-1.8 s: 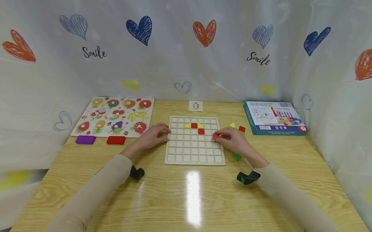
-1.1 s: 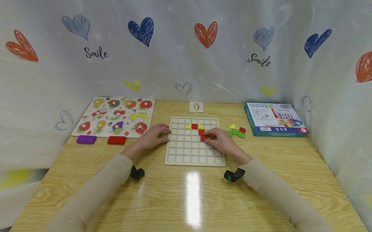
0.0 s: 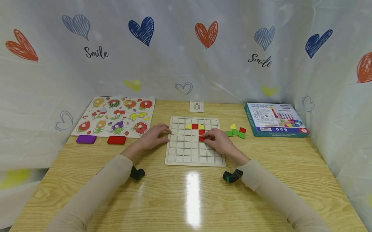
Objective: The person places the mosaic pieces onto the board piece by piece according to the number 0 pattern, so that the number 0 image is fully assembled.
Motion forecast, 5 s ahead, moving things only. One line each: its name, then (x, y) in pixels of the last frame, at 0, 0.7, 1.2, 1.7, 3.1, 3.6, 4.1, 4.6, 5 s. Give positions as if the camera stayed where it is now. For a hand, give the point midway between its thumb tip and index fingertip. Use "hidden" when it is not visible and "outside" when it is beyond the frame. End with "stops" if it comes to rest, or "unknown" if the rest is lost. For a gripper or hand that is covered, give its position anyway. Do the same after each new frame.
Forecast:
red square tile: (242, 130) (242, 130) (242, 130) (242, 130) (240, 132) (242, 138) (242, 138) (242, 136) (227, 136)
green square tile: (242, 135) (242, 135) (242, 135) (238, 136) (236, 135) stops
right hand: (201, 139) (219, 131) (243, 126) (243, 127) (240, 132) (242, 138) (241, 139) (241, 137) (226, 136)

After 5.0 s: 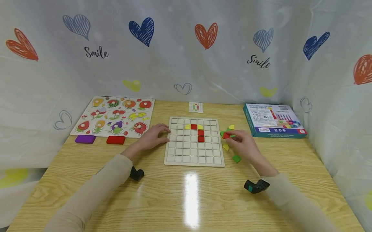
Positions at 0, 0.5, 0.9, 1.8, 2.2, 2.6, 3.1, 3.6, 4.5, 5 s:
red square tile: (226, 136) (209, 144) (205, 145) (201, 145) stops
right hand: (225, 137) (209, 144) (205, 144) (201, 146) (200, 146) (200, 146) (211, 138) (227, 136) (228, 147) (225, 148)

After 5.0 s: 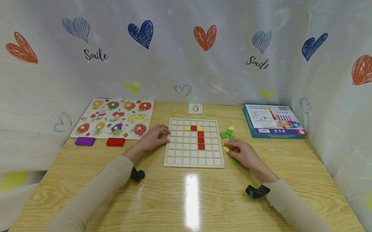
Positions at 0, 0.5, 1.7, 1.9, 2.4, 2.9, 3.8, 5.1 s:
yellow quarter-circle tile: (226, 149) (229, 149) (224, 149) (216, 152) (204, 154) (202, 154) stops
right hand: (225, 149) (227, 150) (221, 150) (213, 153) (202, 156) (198, 155) (199, 153) (215, 149)

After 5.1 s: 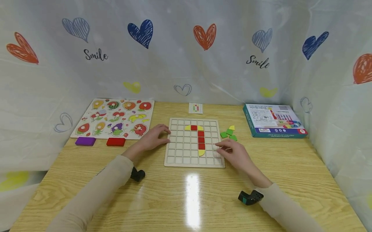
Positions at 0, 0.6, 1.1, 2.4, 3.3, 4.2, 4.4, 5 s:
green square tile: (238, 158) (238, 158) (237, 159) (236, 155) (213, 148) (196, 153) stops
right hand: (215, 148) (242, 157) (236, 159) (235, 155) (212, 149) (195, 153) stops

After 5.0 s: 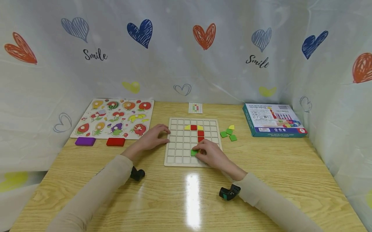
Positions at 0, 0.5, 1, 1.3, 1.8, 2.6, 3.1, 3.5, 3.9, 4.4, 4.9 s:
yellow quarter-circle tile: (231, 127) (231, 127) (231, 127) (231, 127) (231, 127) (231, 125) (229, 125) (230, 124) (230, 124) (225, 124) (204, 141)
right hand: (193, 153) (194, 151) (220, 141) (236, 137) (235, 130) (228, 124) (229, 124) (230, 124) (229, 125) (223, 126) (202, 142)

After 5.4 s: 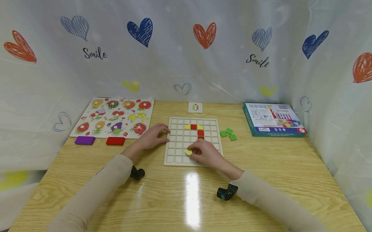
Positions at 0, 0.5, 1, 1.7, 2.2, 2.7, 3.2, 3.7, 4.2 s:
right hand: (188, 153) (185, 153) (185, 152) (185, 152) (193, 146) (234, 134) (235, 135) (231, 137) (233, 138)

